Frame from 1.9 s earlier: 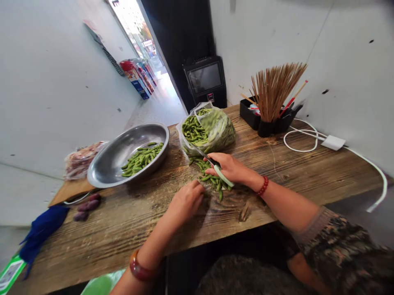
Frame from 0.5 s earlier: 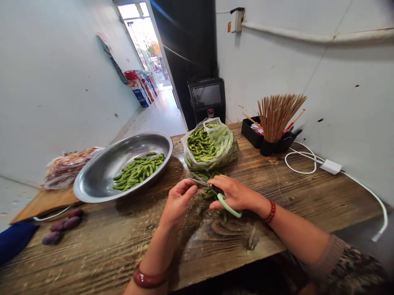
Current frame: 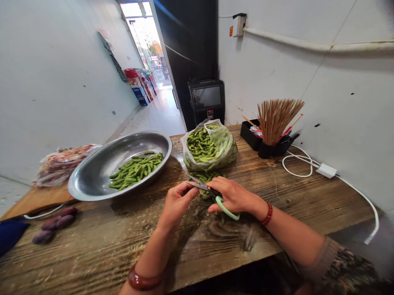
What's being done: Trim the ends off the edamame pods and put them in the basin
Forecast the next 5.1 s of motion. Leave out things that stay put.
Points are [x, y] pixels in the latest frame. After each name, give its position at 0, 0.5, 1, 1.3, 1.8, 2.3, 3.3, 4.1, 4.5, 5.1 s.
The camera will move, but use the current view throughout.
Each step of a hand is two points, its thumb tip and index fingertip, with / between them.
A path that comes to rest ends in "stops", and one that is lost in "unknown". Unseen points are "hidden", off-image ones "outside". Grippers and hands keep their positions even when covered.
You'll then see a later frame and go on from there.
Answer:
scissors with mint green handle: [215, 196] [216, 196] [218, 190] [216, 194] [214, 196] [215, 192] [214, 195] [215, 197] [214, 196] [225, 174]
handful of green edamame pods: [193, 188] [191, 188] [190, 183] [187, 182] [192, 185] [191, 184] [194, 188] stops
left hand: [200, 189]/[202, 187] [199, 190]/[201, 189] [194, 185]/[190, 184] [190, 182]/[184, 185] [196, 186]/[192, 184] [194, 185]/[190, 182] [200, 187]/[201, 185] [202, 190]/[203, 189] [202, 191]/[202, 190] [206, 191]/[205, 191]
right hand: [209, 215]/[205, 191] [210, 209]/[210, 197] [209, 203]/[210, 188] [208, 210]/[209, 191] [207, 212]/[207, 191] [208, 206]/[208, 189] [208, 210]/[207, 190] [209, 207]/[211, 195] [210, 205]/[212, 194] [217, 180]/[217, 171]

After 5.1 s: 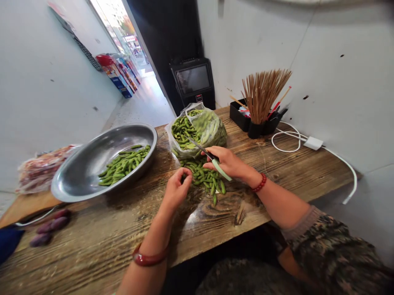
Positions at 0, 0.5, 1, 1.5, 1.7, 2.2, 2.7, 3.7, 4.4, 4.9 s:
scissors with mint green handle: [212, 159] [209, 164] [208, 172] [207, 179] [207, 179] [207, 181] [206, 174] [204, 180] [203, 181] [206, 173]
handful of green edamame pods: [184, 177] [191, 180] [183, 173] [180, 177] [180, 178] [180, 179] [173, 174] [177, 176] [177, 175] [171, 185]
left hand: [194, 178]/[193, 178] [200, 183]/[199, 182] [189, 175]/[189, 174] [191, 178]/[194, 175] [191, 178]/[194, 178] [191, 179]/[194, 177] [178, 172]/[173, 173] [184, 176]/[185, 173] [184, 175]/[181, 181] [181, 176]/[177, 175]
right hand: [204, 166]/[203, 157] [202, 172]/[201, 164] [202, 188]/[198, 171] [203, 199]/[197, 178] [203, 199]/[198, 178] [202, 197]/[199, 182] [200, 186]/[203, 176] [198, 198]/[195, 176] [197, 192]/[195, 178] [200, 182]/[199, 171]

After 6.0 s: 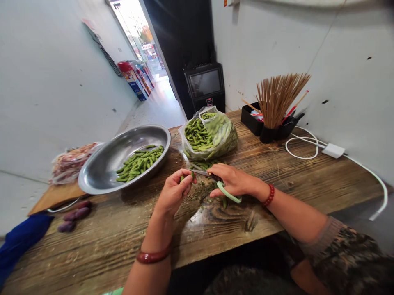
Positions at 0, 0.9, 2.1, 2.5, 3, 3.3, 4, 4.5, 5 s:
scissors with mint green handle: [217, 180] [216, 183] [214, 181] [214, 182] [214, 182] [220, 168] [220, 169] [219, 168] [218, 173]
handful of green edamame pods: [187, 177] [186, 179] [184, 184] [187, 184] [186, 184] [191, 186] [217, 191] [202, 182] [190, 171]
left hand: [194, 175]/[194, 176] [197, 178]/[197, 178] [194, 174]/[190, 173] [197, 175]/[193, 174] [198, 175]/[195, 176] [198, 173]/[200, 179] [219, 192]/[222, 193] [211, 184]/[208, 185] [196, 173]/[198, 171]
right hand: [211, 199]/[207, 177] [210, 197]/[212, 187] [209, 197]/[206, 178] [209, 199]/[206, 179] [209, 195]/[208, 181] [212, 178]/[213, 169] [212, 177]/[213, 167] [212, 177]/[212, 166] [211, 186]/[210, 174]

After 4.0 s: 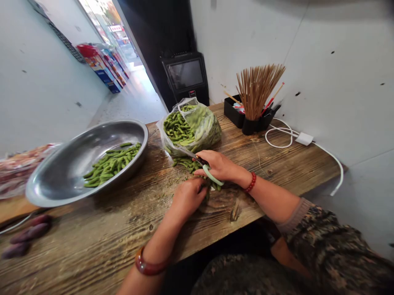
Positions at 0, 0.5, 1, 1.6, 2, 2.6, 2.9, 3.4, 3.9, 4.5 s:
scissors with mint green handle: [203, 165] [202, 164] [201, 170] [199, 175] [201, 176] [199, 175] [200, 173] [199, 176] [199, 170] [197, 176]
handful of green edamame pods: [201, 188] [185, 180] [171, 169] [166, 173] [170, 180] [168, 177] [171, 183] [171, 174] [174, 172] hidden
left hand: [203, 189]/[206, 188] [195, 181]/[191, 182] [177, 172]/[180, 169] [179, 174]/[177, 174] [176, 171]/[179, 178] [178, 173]/[175, 174] [177, 170]/[179, 176] stops
right hand: [195, 174]/[196, 164] [195, 174]/[195, 163] [194, 184]/[193, 170] [194, 190]/[191, 173] [197, 187]/[191, 173] [195, 189]/[191, 173] [194, 186]/[193, 173] [194, 189]/[190, 174] [193, 183]/[193, 170] [192, 193]/[188, 173]

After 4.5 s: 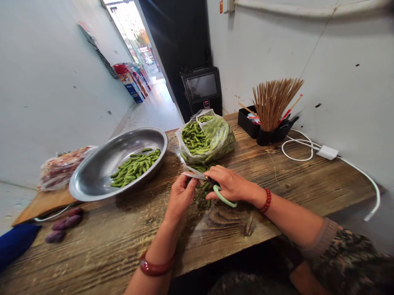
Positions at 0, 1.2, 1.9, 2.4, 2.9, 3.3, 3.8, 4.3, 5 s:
scissors with mint green handle: [212, 184] [213, 182] [212, 182] [212, 183] [217, 173] [216, 173] [213, 182] [214, 183] [214, 187]
handful of green edamame pods: hidden [183, 182] [187, 187] [184, 188] [197, 189] [201, 193] [189, 187] [184, 187] [186, 185]
right hand: [206, 200]/[203, 180] [206, 199]/[206, 180] [204, 195]/[207, 182] [205, 192]/[208, 182] [208, 182]/[209, 172] [208, 182]/[209, 172] [206, 192]/[208, 182] [208, 199]/[206, 181] [209, 203]/[206, 186]

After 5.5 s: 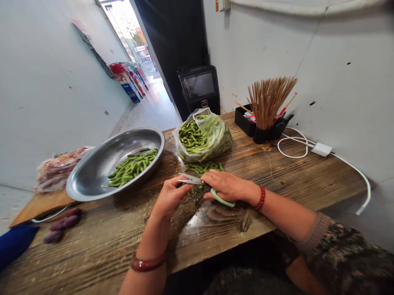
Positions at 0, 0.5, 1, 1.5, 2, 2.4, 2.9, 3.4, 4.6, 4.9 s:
scissors with mint green handle: [209, 188] [210, 181] [207, 185] [207, 184] [212, 173] [214, 170] [214, 170] [212, 174] [211, 184] [211, 176]
handful of green edamame pods: [181, 184] [174, 187] [178, 188] [182, 189] [178, 188] [199, 185] [196, 183] [184, 184] [181, 182] [176, 186]
left hand: [195, 185]/[195, 183] [184, 175]/[182, 175] [185, 173]/[181, 176] [191, 175]/[188, 178] [184, 172]/[184, 176] [205, 185]/[206, 184] [204, 186]/[202, 187] [193, 178]/[194, 174] [195, 181]/[193, 180] [189, 177]/[186, 177]
right hand: [205, 198]/[204, 188] [204, 196]/[206, 184] [203, 203]/[202, 185] [201, 198]/[203, 183] [205, 183]/[208, 174] [206, 178]/[208, 170] [206, 179]/[208, 171] [205, 186]/[207, 176] [207, 196]/[211, 188] [205, 187]/[210, 180]

